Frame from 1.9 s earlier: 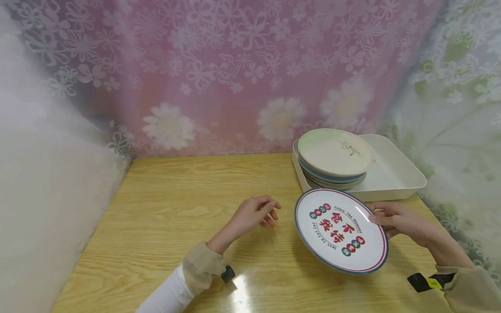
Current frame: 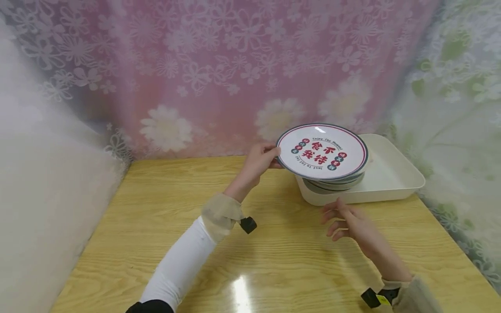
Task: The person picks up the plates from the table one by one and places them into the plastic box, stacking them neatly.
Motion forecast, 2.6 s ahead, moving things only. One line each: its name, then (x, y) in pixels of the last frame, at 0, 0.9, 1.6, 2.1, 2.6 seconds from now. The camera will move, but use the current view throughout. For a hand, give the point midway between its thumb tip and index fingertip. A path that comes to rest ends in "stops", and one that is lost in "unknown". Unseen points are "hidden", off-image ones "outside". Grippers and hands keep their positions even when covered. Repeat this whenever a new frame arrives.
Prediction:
white plate with red Chinese characters: (322, 152) (334, 148) stops
left hand: (288, 149) (308, 144) (311, 149) (309, 145) (295, 147)
right hand: (333, 206) (329, 211) (329, 215) (325, 217) (314, 216)

